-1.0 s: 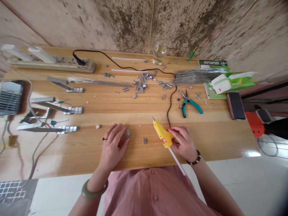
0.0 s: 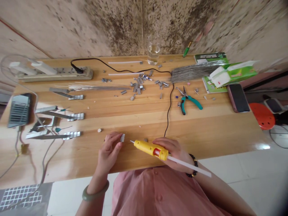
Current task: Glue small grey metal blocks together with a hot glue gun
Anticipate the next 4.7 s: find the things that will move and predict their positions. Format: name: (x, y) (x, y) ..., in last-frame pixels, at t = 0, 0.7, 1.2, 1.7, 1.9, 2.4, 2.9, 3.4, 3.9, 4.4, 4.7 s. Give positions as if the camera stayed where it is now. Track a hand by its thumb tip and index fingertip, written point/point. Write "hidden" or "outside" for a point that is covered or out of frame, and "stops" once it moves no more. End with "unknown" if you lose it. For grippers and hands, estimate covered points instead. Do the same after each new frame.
yellow hot glue gun: (152, 149) (145, 146) (146, 146) (148, 147) (148, 147) (147, 146) (147, 147) (147, 147) stops
right hand: (159, 154)/(153, 145) (151, 151)/(145, 142) (152, 151)/(146, 142) (153, 152)/(148, 143) (153, 152)/(148, 143) (152, 152)/(147, 143) (153, 153)/(147, 144) (153, 152)/(148, 142) (153, 152)/(148, 144) stops

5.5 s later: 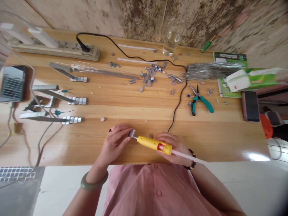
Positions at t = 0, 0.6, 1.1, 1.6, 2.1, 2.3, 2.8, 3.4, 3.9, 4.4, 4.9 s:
yellow hot glue gun: (155, 145) (156, 143) (156, 142) (156, 140) (156, 141) (156, 141) (156, 142) (156, 142) (156, 142) (156, 142) (157, 139)

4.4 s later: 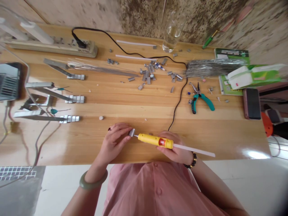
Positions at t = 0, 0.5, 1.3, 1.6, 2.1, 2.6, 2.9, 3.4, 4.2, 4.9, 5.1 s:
yellow hot glue gun: (156, 141) (157, 138) (156, 141) (157, 136) (169, 130) (178, 122) (175, 124) stops
small grey metal block stack: (132, 133) (132, 133) (132, 132) (132, 133) (132, 132) (137, 134) stops
small grey metal block: (150, 136) (150, 136) (150, 136) (150, 136) (150, 136) (150, 136) (150, 136) (149, 136) (141, 135) stops
left hand: (130, 136)/(132, 130) (130, 136)/(132, 130) (130, 136)/(133, 130) (130, 136)/(133, 130) (130, 136)/(132, 130) (134, 136)/(136, 131) (135, 137)/(138, 132) stops
right hand: (158, 147)/(157, 142) (158, 144)/(157, 140) (158, 146)/(156, 141) (159, 141)/(157, 137) (169, 135)/(166, 127) (184, 129)/(182, 116) (185, 132)/(178, 120) (151, 138)/(150, 141) (144, 138)/(144, 141) stops

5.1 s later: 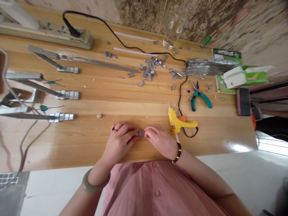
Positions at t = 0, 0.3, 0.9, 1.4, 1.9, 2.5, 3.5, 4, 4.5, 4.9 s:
small grey metal block stack: (139, 133) (139, 133) (139, 132) (140, 132) (140, 132) (140, 132) (140, 132) (140, 133) (139, 134) (126, 120)
small grey metal block: (143, 133) (144, 133) (145, 133) (145, 134) (146, 133) (145, 133) (145, 134) (145, 135) (144, 135) (130, 120)
left hand: (138, 135)/(139, 132) (137, 135)/(138, 132) (137, 135)/(139, 130) (136, 137)/(141, 134) (136, 137)/(141, 133) (135, 138)/(140, 133) (135, 138)/(140, 135) (136, 136)/(138, 129) (135, 136)/(139, 128) (124, 124)/(119, 113)
right hand: (145, 135)/(146, 139) (146, 136)/(146, 140) (150, 148)/(149, 153) (148, 149)/(147, 152) (148, 149)/(147, 151) (147, 150)/(146, 150) (147, 150)/(147, 153) (149, 149)/(147, 151) (149, 149)/(146, 150) (149, 148)/(144, 145)

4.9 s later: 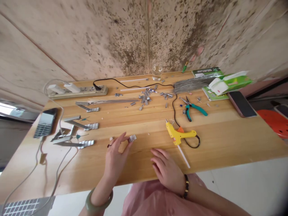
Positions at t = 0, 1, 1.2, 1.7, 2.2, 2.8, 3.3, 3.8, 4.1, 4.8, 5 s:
yellow hot glue gun: (177, 134) (177, 134) (177, 134) (173, 132) (156, 128) (173, 129) (152, 137) stops
small grey metal block stack: (131, 139) (139, 128) (139, 128) (139, 127) (137, 127) (139, 129) (139, 129) (140, 130) (140, 130) (141, 131) (141, 133)
small grey metal block: (135, 137) (142, 128) (142, 127) (142, 127) (140, 126) (141, 128) (142, 129) stops
left hand: (130, 142)/(126, 133) (138, 129)/(139, 125) (138, 129)/(139, 125) (137, 129)/(138, 125) (136, 129)/(136, 124) (137, 129)/(138, 127) (138, 131)/(140, 128) (138, 131)/(141, 130) (138, 131)/(141, 130) (141, 134)/(143, 133) (141, 134)/(143, 133)
right hand: (156, 164)/(150, 161) (163, 157)/(155, 152) (184, 141)/(175, 132) (182, 135)/(179, 130) (164, 135)/(164, 131) (185, 132)/(183, 129) (178, 126)/(174, 120) (129, 109)/(128, 109) (130, 108)/(131, 110) (164, 147)/(160, 151) (158, 143)/(156, 147)

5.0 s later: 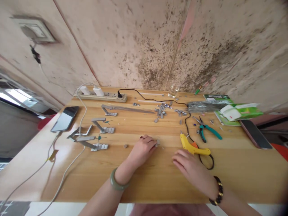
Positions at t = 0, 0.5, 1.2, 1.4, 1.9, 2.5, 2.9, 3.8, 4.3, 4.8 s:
yellow hot glue gun: (191, 148) (191, 148) (191, 148) (191, 148) (196, 143) (189, 129) (187, 129) stops
small grey metal block stack: (157, 145) (157, 145) (154, 143) (154, 143) (156, 140) (154, 137) (154, 137) (154, 139) stops
left hand: (156, 146)/(158, 145) (156, 146)/(159, 144) (154, 144)/(155, 141) (153, 144)/(154, 142) (155, 143)/(155, 139) (153, 141)/(153, 136) (153, 140)/(153, 136) (154, 142)/(154, 137) stops
right hand: (175, 159)/(172, 163) (170, 152)/(168, 153) (171, 151)/(167, 147) (187, 148)/(181, 142) (201, 152)/(194, 142) (179, 146)/(177, 141) (178, 149)/(178, 149) (177, 150)/(177, 151) stops

